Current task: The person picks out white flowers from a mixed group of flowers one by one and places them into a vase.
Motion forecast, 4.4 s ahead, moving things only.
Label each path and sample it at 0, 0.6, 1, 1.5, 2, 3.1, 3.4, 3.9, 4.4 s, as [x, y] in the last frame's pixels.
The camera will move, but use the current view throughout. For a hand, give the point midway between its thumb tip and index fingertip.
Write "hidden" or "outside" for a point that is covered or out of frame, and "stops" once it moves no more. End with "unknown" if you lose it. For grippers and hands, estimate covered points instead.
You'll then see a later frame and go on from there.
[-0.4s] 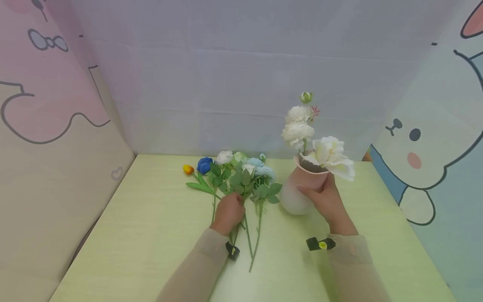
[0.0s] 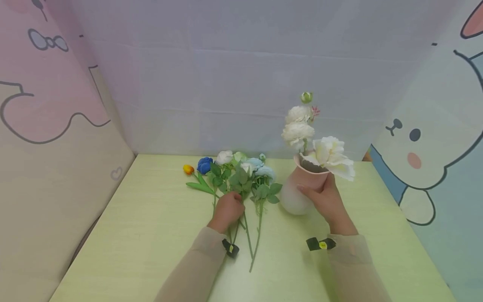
small white rose with dark leaves: [244, 183] [241, 182] [238, 179] [220, 176] [214, 176] [197, 175] [197, 173] [219, 158] [227, 145]
left hand: [240, 203] [239, 201] [239, 201] [235, 199] [235, 197] [229, 183] [232, 177] [257, 164] [263, 155]

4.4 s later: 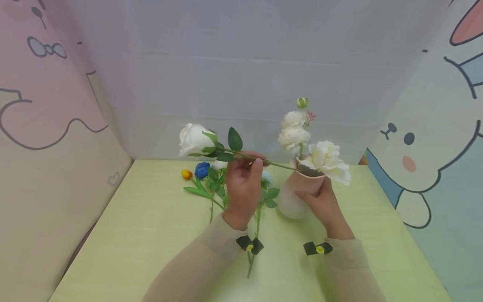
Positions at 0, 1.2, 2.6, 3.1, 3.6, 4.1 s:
small white rose with dark leaves: [223, 149] [264, 141] [300, 132] [300, 138] [315, 140] [317, 144]
left hand: [259, 159] [285, 151] [300, 149] [300, 154] [306, 151] [303, 155]

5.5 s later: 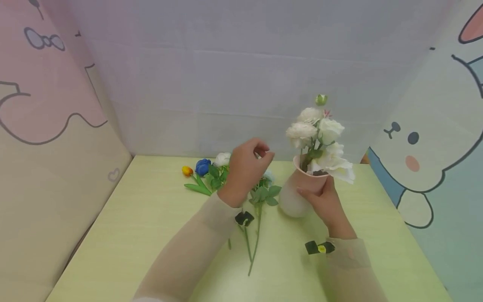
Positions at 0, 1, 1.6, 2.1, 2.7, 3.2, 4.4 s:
left hand: [270, 153] [225, 179] [223, 199] [223, 202] [223, 207] stops

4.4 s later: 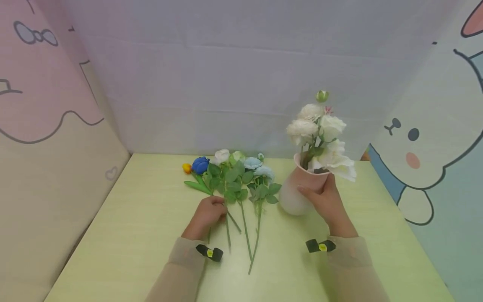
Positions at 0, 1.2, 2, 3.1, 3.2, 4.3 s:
large white rose with light green leaves: [223, 174] [221, 165] [214, 161] [202, 164] [201, 163] [200, 154]
left hand: [224, 205] [224, 197] [230, 200] [227, 193] [228, 194] [239, 173]

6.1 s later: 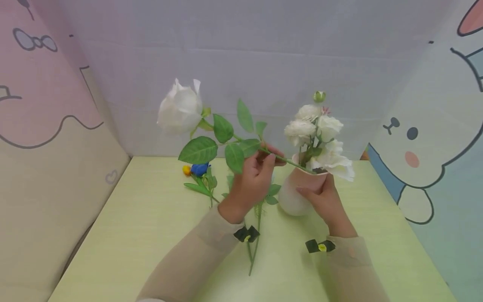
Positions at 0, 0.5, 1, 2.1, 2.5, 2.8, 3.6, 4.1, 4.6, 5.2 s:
large white rose with light green leaves: [232, 136] [243, 134] [255, 130] [287, 129] [295, 145] [294, 150] [306, 144] [309, 148] [310, 153] [308, 154]
left hand: [276, 155] [281, 153] [287, 152] [297, 160] [300, 161] [297, 158] [298, 159] [303, 162] [305, 167] [298, 170]

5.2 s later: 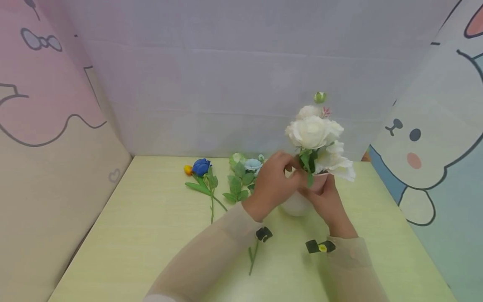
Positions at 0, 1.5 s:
left hand: [299, 171] [228, 195]

